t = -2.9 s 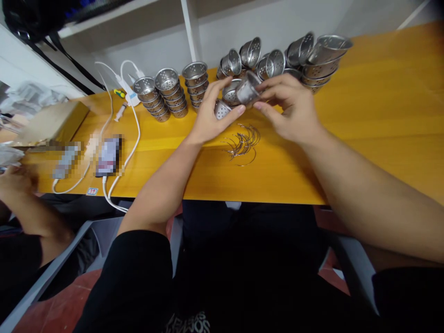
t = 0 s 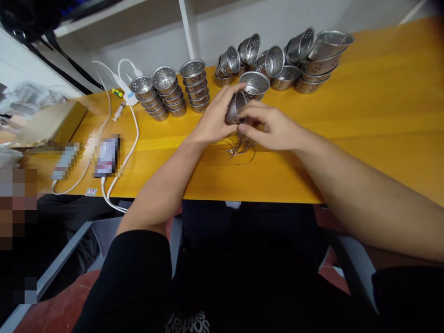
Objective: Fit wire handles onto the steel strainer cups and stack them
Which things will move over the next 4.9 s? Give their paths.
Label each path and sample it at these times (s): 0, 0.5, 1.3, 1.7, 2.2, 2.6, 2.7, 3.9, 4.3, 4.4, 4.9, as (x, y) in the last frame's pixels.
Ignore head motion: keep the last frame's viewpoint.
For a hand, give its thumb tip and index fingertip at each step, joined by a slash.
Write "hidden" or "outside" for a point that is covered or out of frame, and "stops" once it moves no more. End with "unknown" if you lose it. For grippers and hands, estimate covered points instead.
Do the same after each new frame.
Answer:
perforated steel strainer cup: (236, 107) (236, 102) (235, 104) (235, 102) (223, 89) hidden hidden (254, 73) (252, 74) stops
left hand: (246, 127)/(247, 86) (242, 119)/(241, 90) (237, 105)/(235, 102) (233, 99)/(232, 104) (223, 91)/(220, 76) unknown
right hand: (232, 132)/(232, 126) (253, 107)/(245, 104) (237, 127)/(241, 123) (239, 122)/(240, 119) (235, 147)/(238, 139) (240, 123)/(241, 111) (243, 116)/(243, 96) (250, 101)/(251, 79) (247, 100)/(249, 71) (247, 99)/(249, 69) (245, 106)/(264, 61)

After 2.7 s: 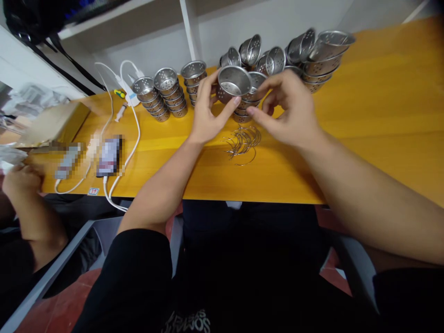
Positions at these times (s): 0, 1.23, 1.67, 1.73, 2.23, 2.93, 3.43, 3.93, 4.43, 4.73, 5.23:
perforated steel strainer cup: (257, 83) (251, 90) (249, 90) (248, 89) (248, 86) (220, 80) (220, 80) hidden hidden hidden hidden
perforated steel strainer cup: hidden (250, 76) (249, 76) (249, 75) (250, 72) (211, 67) stops
stack of steel strainer cups: (242, 110) (243, 103) (242, 104) (242, 104) (242, 101) (213, 90) stops
perforated steel strainer cup: (331, 44) (331, 44) (331, 44) (331, 44) (331, 44) (331, 44) (331, 44) (331, 44) (332, 43) (337, 39) (291, 47)
perforated steel strainer cup: hidden hidden hidden hidden hidden hidden hidden hidden (319, 54) (322, 53) (277, 67)
right hand: (243, 117)/(242, 96) (249, 102)/(251, 80) (247, 100)/(249, 71) (246, 100)/(248, 70) (245, 106)/(264, 62) (240, 117)/(247, 93) (264, 96)/(271, 76) (304, 76)/(335, 40) (316, 79)/(327, 56) (318, 68)/(327, 58) (281, 80)/(292, 67)

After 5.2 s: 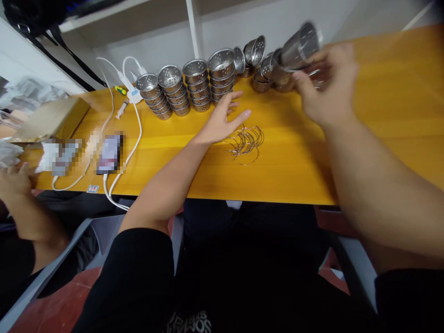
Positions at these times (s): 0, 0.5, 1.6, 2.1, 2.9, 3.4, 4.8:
perforated steel strainer cup: (302, 45) (247, 93) (246, 102) (245, 108) (247, 106) (230, 98) (257, 102)
perforated steel strainer cup: (282, 68) (232, 108) (230, 111) (230, 113) (229, 113) (218, 105) (232, 109)
left hand: (245, 114)/(244, 96) (248, 112)/(246, 80) (247, 121)/(244, 95) (251, 125)/(248, 99) (251, 128)/(248, 97) (235, 100)/(234, 93) (248, 122)/(235, 97)
right hand: (285, 81)/(296, 68) (247, 115)/(245, 113) (251, 119)/(254, 118) (253, 125)/(256, 119) (248, 124)/(256, 120) (248, 140)/(252, 136) (252, 109)/(258, 109)

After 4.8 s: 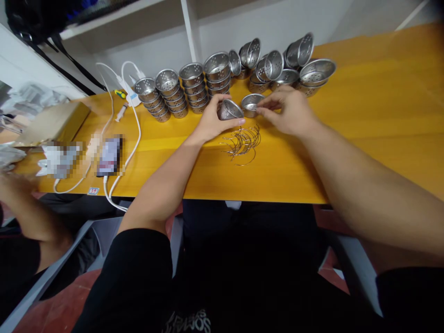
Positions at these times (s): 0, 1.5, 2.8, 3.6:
perforated steel strainer cup: (230, 111) (235, 106) (259, 88) (251, 102)
left hand: (245, 124)/(232, 99) (244, 113)/(241, 104) (247, 119)/(238, 96) (241, 123)/(245, 95)
right hand: (249, 110)/(255, 110) (243, 122)/(249, 119) (254, 101)/(258, 101) (247, 110)/(248, 106)

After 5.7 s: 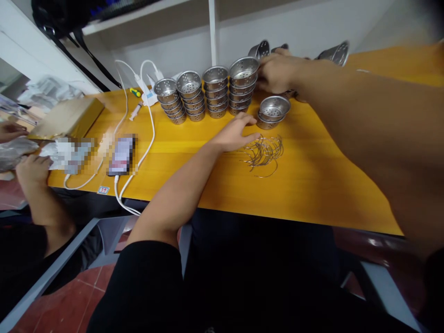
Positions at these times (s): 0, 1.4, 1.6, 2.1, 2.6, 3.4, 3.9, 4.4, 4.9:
perforated steel strainer cup: hidden (287, 78) (272, 114) (273, 116) (271, 109) (271, 112) (263, 116) (252, 106) (270, 108)
left hand: (254, 137)/(256, 124) (261, 116)/(258, 86) (270, 128)/(273, 93) (272, 136)/(268, 104) (266, 125)/(264, 107) (266, 126)/(267, 105) (260, 115)/(261, 114) (243, 99)/(248, 107) (262, 118)/(261, 94)
right hand: (249, 87)/(251, 85) (275, 104)/(272, 62) (268, 132)/(256, 100) (288, 109)/(281, 100) (276, 129)/(274, 124) (275, 132)/(272, 130) (282, 133)/(278, 129) (299, 142)/(296, 136) (295, 130)/(285, 104)

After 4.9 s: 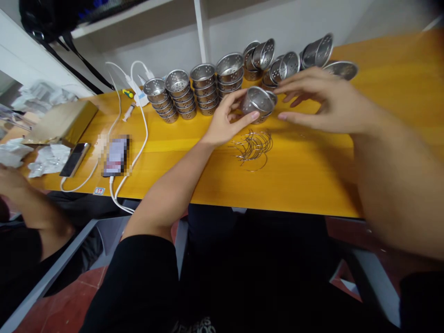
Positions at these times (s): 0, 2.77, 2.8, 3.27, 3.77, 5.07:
perforated steel strainer cup: (257, 104) (261, 92) stops
perforated steel strainer cup: (252, 54) (246, 52) (246, 52) (253, 46) hidden (250, 107)
left hand: (251, 113)/(249, 90) (251, 130)/(251, 126) (251, 130)/(251, 126) (252, 127)/(251, 125) (241, 124)/(246, 119) (253, 124)/(256, 94)
right hand: (279, 123)/(270, 99) (243, 26)/(252, 55) (243, 26)/(252, 54) (255, 51)/(260, 46) unknown

